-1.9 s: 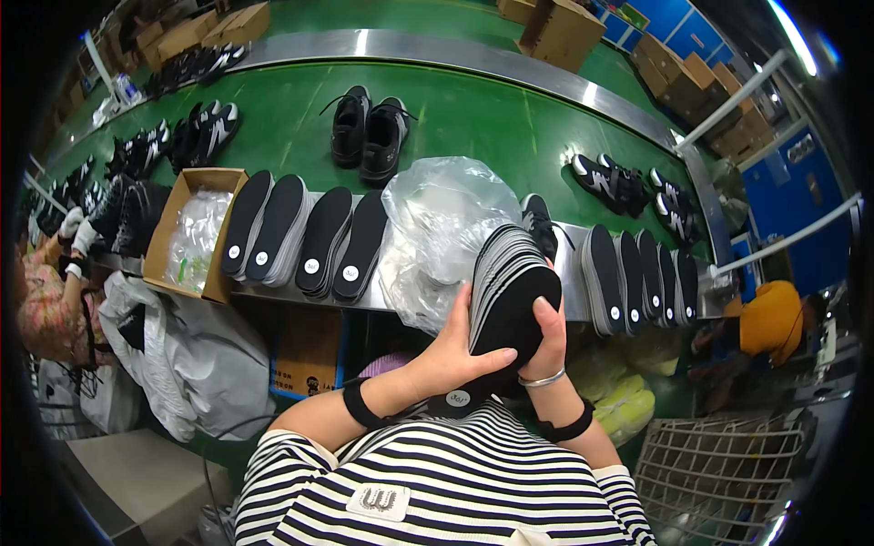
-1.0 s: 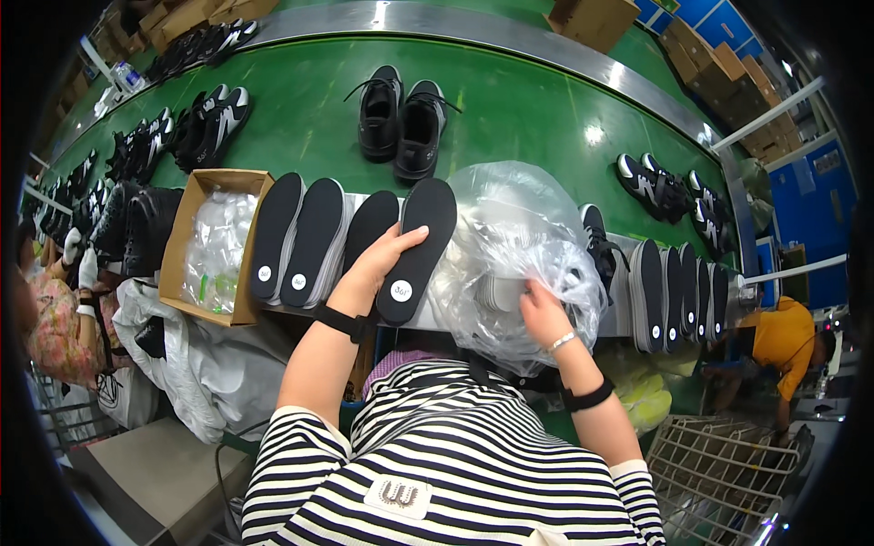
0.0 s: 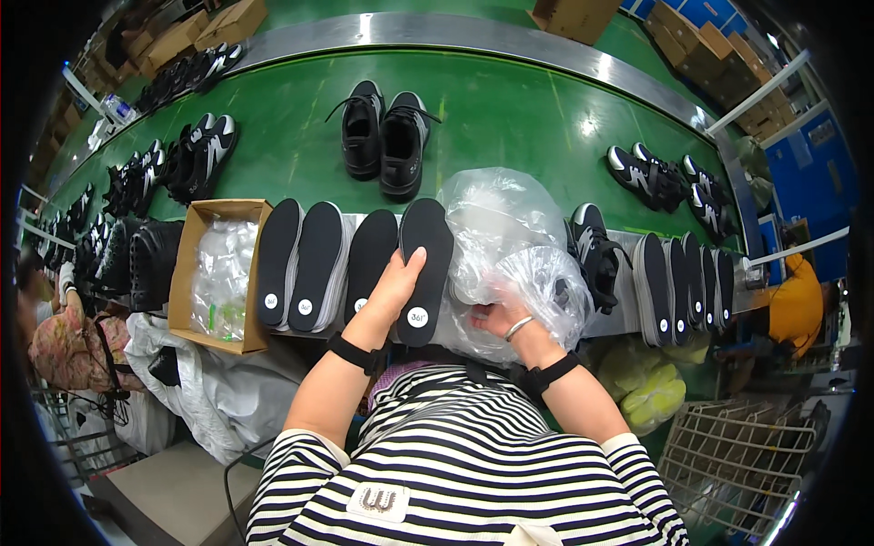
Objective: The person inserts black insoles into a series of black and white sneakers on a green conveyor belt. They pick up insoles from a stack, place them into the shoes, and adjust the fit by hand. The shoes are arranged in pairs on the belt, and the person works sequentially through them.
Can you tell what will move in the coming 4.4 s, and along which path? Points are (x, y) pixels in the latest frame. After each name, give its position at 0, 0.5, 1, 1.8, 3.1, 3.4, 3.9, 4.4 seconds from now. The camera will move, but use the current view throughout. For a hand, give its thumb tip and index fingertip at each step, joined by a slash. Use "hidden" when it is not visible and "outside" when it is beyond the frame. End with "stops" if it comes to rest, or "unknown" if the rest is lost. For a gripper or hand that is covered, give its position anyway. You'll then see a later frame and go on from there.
clear plastic bag: (508, 259) (509, 257) (506, 277) (527, 285) (510, 275) (523, 285) (552, 275) (539, 282)
stack of black insoles: (489, 253) (487, 247) (513, 272) (510, 282) (509, 290) (522, 296) (569, 309) (560, 317)
insole with gray underside: hidden hidden hidden (621, 325) (511, 308) (526, 308) hidden hidden
left hand: (422, 248)/(421, 245) (423, 249)/(419, 248) (438, 277)/(415, 243) (557, 296)/(564, 259) (496, 325)/(474, 297) (507, 331)/(495, 303) (510, 337)/(510, 315) (509, 301)/(533, 294)
right hand: (483, 277)/(477, 276) (494, 266)/(485, 262) (523, 313)/(526, 306) (672, 372)/(664, 344) (521, 328)/(509, 319) (533, 332)/(515, 318) (611, 332)/(567, 314) (603, 354)/(557, 314)

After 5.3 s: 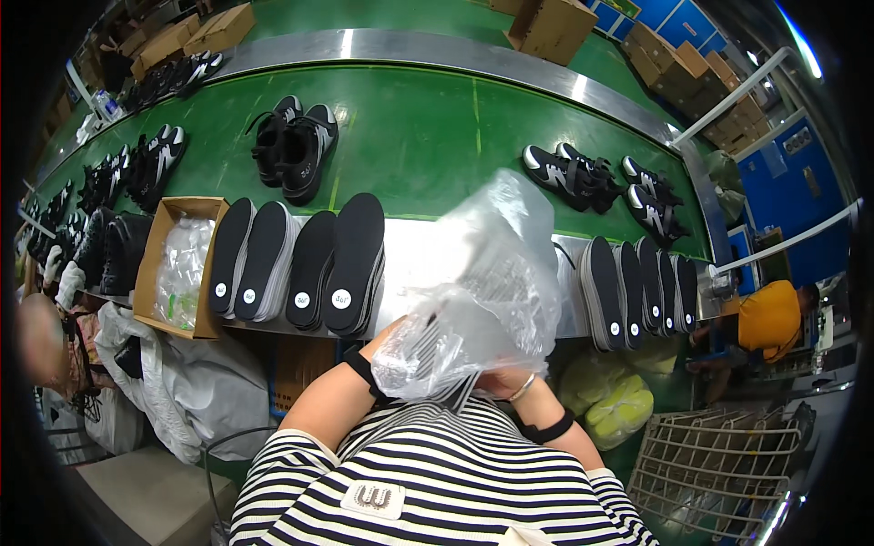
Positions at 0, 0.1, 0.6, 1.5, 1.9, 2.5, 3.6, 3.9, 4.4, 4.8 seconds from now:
clear plastic bag: (478, 293) (471, 287) (479, 269) (486, 270) (525, 276) (537, 276) (525, 291) (534, 280) (512, 399) (548, 497)
stack of black insoles: (462, 328) (460, 315) (476, 293) (500, 305) (465, 337) (282, 241) (309, 247) (312, 235) (364, 277) (364, 277)
left hand: (440, 333)/(455, 325) (439, 317)/(450, 309) (472, 318)/(483, 301) (500, 336)/(495, 297) (471, 361)/(463, 323) (272, 252)/(286, 240) (325, 283)/(288, 242) (325, 285)/(299, 240) (468, 401)/(474, 396) (545, 503)/(551, 502)
right hand: (469, 360)/(455, 335) (477, 351)/(472, 335) (479, 338)/(484, 300) (484, 358)/(487, 339) (595, 311)/(622, 313) (617, 299)/(619, 292) (606, 309)/(625, 288) (599, 310)/(619, 275) (536, 438)/(527, 415) (523, 509)/(540, 480)

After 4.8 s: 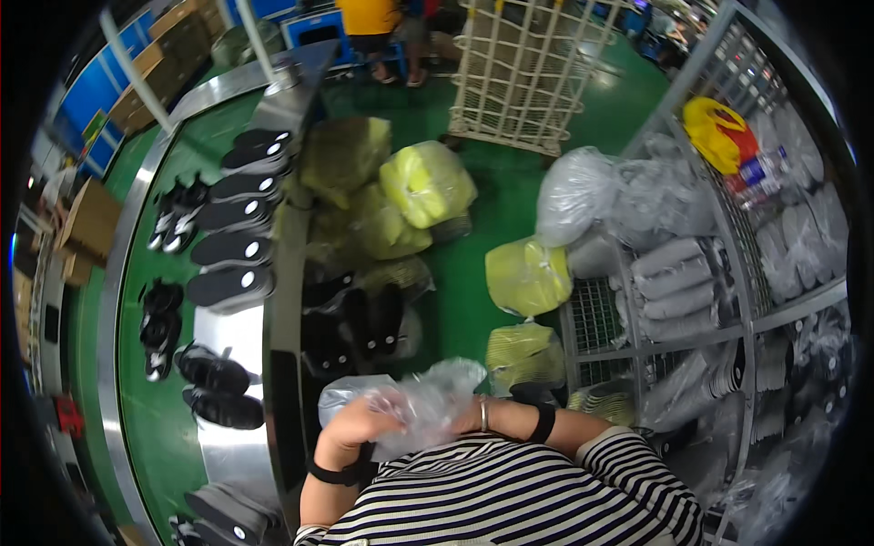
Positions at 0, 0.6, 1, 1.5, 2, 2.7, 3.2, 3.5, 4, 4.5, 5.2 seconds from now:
clear plastic bag: (410, 407) (543, 282) (559, 234) (593, 189) hidden hidden hidden hidden hidden hidden hidden
black and white sneaker: (224, 407) (224, 407) (224, 407) (224, 407) (224, 407) (224, 407) (224, 407) (224, 407) (224, 407) (218, 413) (183, 431)
black and white sneaker: (214, 370) (214, 370) (214, 370) (214, 370) (214, 370) (214, 370) (214, 370) (214, 370) (214, 370) (203, 372) (161, 410)
black insole: hidden hidden hidden hidden hidden hidden hidden hidden (181, 533) (179, 517) (214, 513)
left hand: (401, 428)/(412, 410) (534, 284)/(536, 276) (560, 222)/(566, 238) (578, 171)/(575, 168) (608, 185)/(607, 190) (606, 201)/(603, 205) (616, 129)/(618, 142) (603, 330)/(589, 282) (272, 424)/(289, 424) (228, 489)/(212, 485) (249, 514)/(223, 524)
right hand: (421, 438)/(395, 405) (539, 316)/(548, 283) (559, 247)/(568, 221) (591, 195)/(603, 187) (587, 201)/(591, 198) (593, 216)/(594, 217) (599, 202)/(597, 197) (537, 267)/(531, 264) (369, 339)/(361, 334) (246, 405)/(232, 385) (185, 410)/(188, 408)

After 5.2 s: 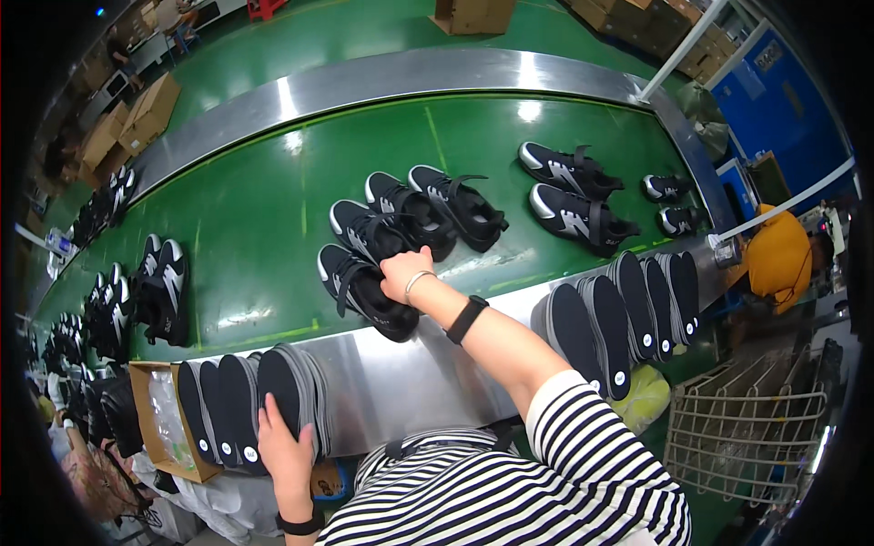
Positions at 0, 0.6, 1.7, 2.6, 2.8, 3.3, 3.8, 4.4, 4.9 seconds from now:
black and white sneaker: (363, 291) (383, 255) stops
black and white sneaker: (374, 239) (442, 207) (412, 200) (451, 232) (453, 234) (451, 235) (452, 240) (453, 250) (452, 250)
black and white sneaker: (411, 214) (411, 214) (411, 214) (506, 199) (524, 183) (506, 180) stops
black and white sneaker: (457, 206) (457, 206) (457, 206) (544, 192) (553, 173) (552, 205) stops
black insole: (279, 389) (326, 314) (467, 203) (529, 197) (538, 178) (500, 217) (480, 247) (462, 255) (460, 252)
left hand: (308, 431)/(265, 396) (347, 334)/(328, 313) (459, 225)/(444, 193) (445, 239)/(436, 220) (458, 238)/(443, 225) (455, 220)/(448, 217) (465, 229)/(459, 228) (462, 232)/(455, 228) (458, 232)/(452, 227)
right hand: (392, 283)/(393, 280) (428, 283)/(432, 261) (498, 224)/(503, 233) (545, 236)/(534, 211) (553, 220)/(551, 185) (505, 259)/(524, 253) (490, 278)/(495, 260) (479, 268)/(481, 269) (486, 276)/(487, 273)

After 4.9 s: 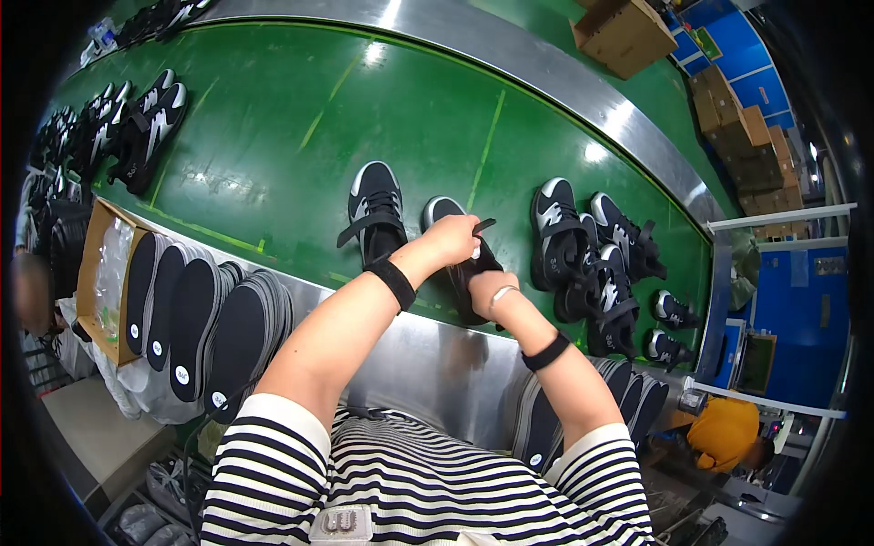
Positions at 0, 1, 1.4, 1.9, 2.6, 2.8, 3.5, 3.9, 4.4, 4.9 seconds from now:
black and white sneaker: (378, 216) (378, 216) (378, 216) (378, 216) (378, 216) (378, 216) (417, 251) stops
black and white sneaker: (460, 259) (445, 240) (463, 255) (510, 251) (513, 240) stops
black insole: hidden (179, 335) (179, 335) (201, 340) (385, 303) (490, 284) (454, 268) (458, 278) (441, 274) (443, 277)
left hand: (476, 244)/(473, 233) (513, 262)/(492, 244) (174, 285)/(179, 267) (186, 318)/(164, 297) (390, 317)/(376, 292) (490, 341)/(482, 297) (435, 230)/(427, 230) stops
right hand: (476, 300)/(477, 295) (505, 276)/(500, 279) (486, 316)/(486, 298) (491, 298)/(498, 278) (442, 322)/(452, 289) (474, 300)/(489, 281) (459, 284)/(467, 282) (483, 305)/(486, 278) (448, 279)/(448, 279) (453, 285)/(454, 279)

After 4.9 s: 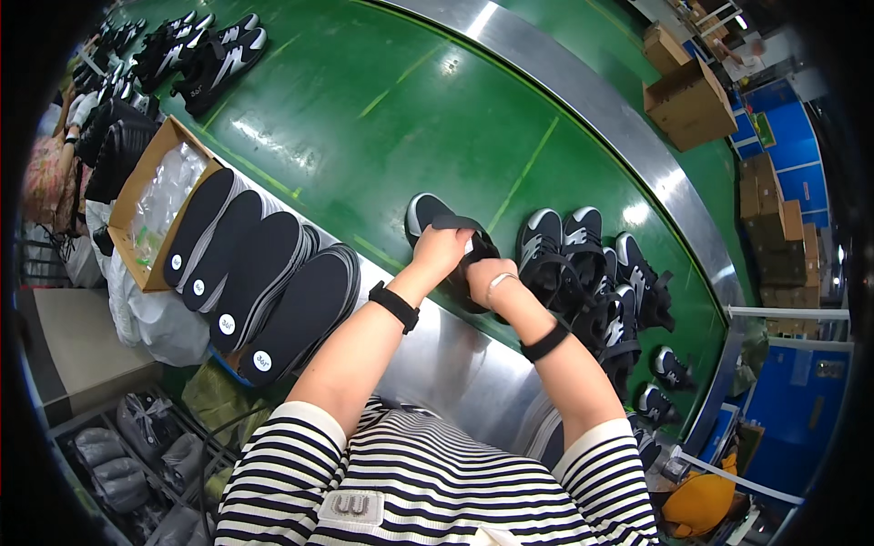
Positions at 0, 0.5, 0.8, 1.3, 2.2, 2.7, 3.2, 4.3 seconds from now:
black and white sneaker: (451, 248) (452, 250) (462, 248) (471, 243) (454, 219) (442, 168) (435, 179) (435, 179)
black and white sneaker: (542, 259) (542, 259) (542, 259) (542, 259) (497, 234) (488, 190) stops
black and white sneaker: (584, 253) (584, 253) (584, 253) (584, 253) (584, 253) (584, 253) (565, 256) (531, 250)
black and white sneaker: (643, 280) (643, 280) (643, 280) (643, 280) (643, 280) (643, 280) (663, 327) (669, 342)
black insole: hidden hidden hidden hidden (499, 259) (487, 216) (484, 209) (484, 209)
black insole: (468, 277) (471, 284) (474, 280) (481, 268) (460, 240) (447, 217) (436, 198) (436, 198)
black insole: hidden hidden hidden (316, 322) (316, 322) (316, 322) (316, 322) (394, 330)
left hand: (470, 228)/(468, 228) (473, 229)/(471, 230) (476, 217)/(472, 218) (486, 311)/(488, 315) (480, 305)/(485, 254) (467, 228)/(484, 206) (548, 306)/(560, 291) (453, 360)/(389, 288)
right hand: (475, 287)/(477, 283) (468, 270)/(465, 271) (497, 249)/(492, 251) (522, 318)/(524, 316) (573, 292)/(575, 283) (627, 346)/(626, 340) (638, 347)/(641, 349) (546, 348)/(557, 328)

